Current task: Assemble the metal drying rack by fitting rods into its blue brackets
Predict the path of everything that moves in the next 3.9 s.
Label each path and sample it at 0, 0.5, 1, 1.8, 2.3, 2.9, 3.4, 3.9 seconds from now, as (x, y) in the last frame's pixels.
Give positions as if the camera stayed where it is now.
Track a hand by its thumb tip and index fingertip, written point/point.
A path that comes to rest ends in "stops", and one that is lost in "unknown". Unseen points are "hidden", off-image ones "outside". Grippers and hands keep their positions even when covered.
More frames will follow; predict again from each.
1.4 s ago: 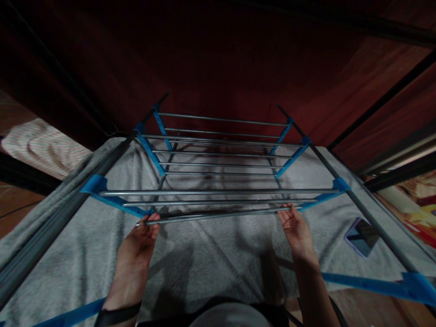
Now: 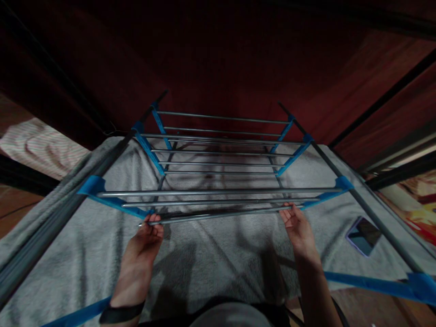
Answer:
left hand: (151, 226)/(149, 217) (152, 225)/(149, 216) (154, 224)/(150, 216) (153, 221)/(153, 217) (156, 216)/(156, 216) (143, 223)/(139, 224) (121, 211)/(140, 212) (122, 203)/(138, 208)
right hand: (292, 205)/(292, 205) (289, 206)/(288, 206) (285, 206)/(283, 207) (208, 226)/(199, 220) (186, 221)/(179, 217) (185, 220)/(179, 216) (185, 220)/(178, 214) (181, 221)/(177, 214)

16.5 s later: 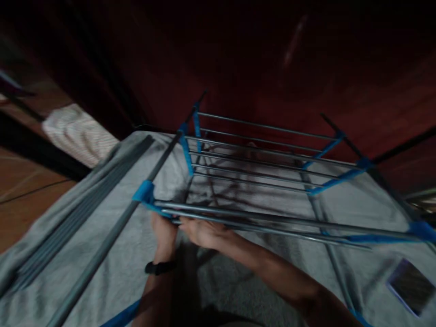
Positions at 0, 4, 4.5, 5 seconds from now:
grey metal rod: (238, 230) (249, 246) (253, 239) (246, 244)
right hand: (177, 229)/(176, 223) (174, 237)/(179, 236) (188, 246)/(190, 239) (319, 248)/(307, 243)

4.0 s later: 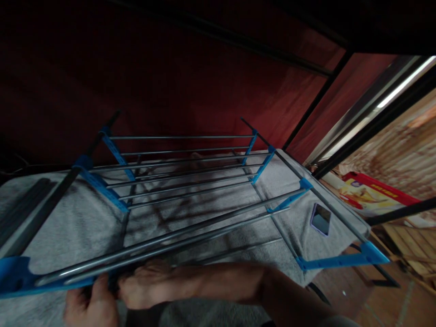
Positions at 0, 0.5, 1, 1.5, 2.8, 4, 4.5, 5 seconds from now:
grey metal rod: (221, 255) (224, 246) (219, 256) stops
right hand: (116, 302)/(126, 296) (140, 300)/(144, 290) (267, 226)/(261, 227) (283, 207)/(290, 196) (287, 202)/(285, 198) (271, 230)/(278, 214) (207, 235)/(195, 229) (199, 234)/(193, 227)

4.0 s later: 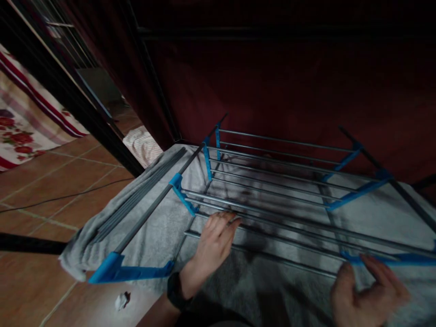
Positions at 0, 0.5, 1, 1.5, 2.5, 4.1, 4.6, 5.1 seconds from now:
left hand: (230, 228)/(243, 220) (183, 210)/(177, 205) (188, 191)/(185, 183) (186, 190)/(185, 181) (186, 189)/(187, 183) (190, 191)/(187, 186) (190, 190)/(190, 200) (188, 191)/(188, 193)
right hand: (341, 265)/(361, 252) (264, 219)/(256, 208) (258, 214)/(255, 206) (259, 215)/(258, 206) (261, 214)/(258, 206) (273, 233)/(261, 218) (287, 235)/(276, 217) (242, 259)/(240, 245)

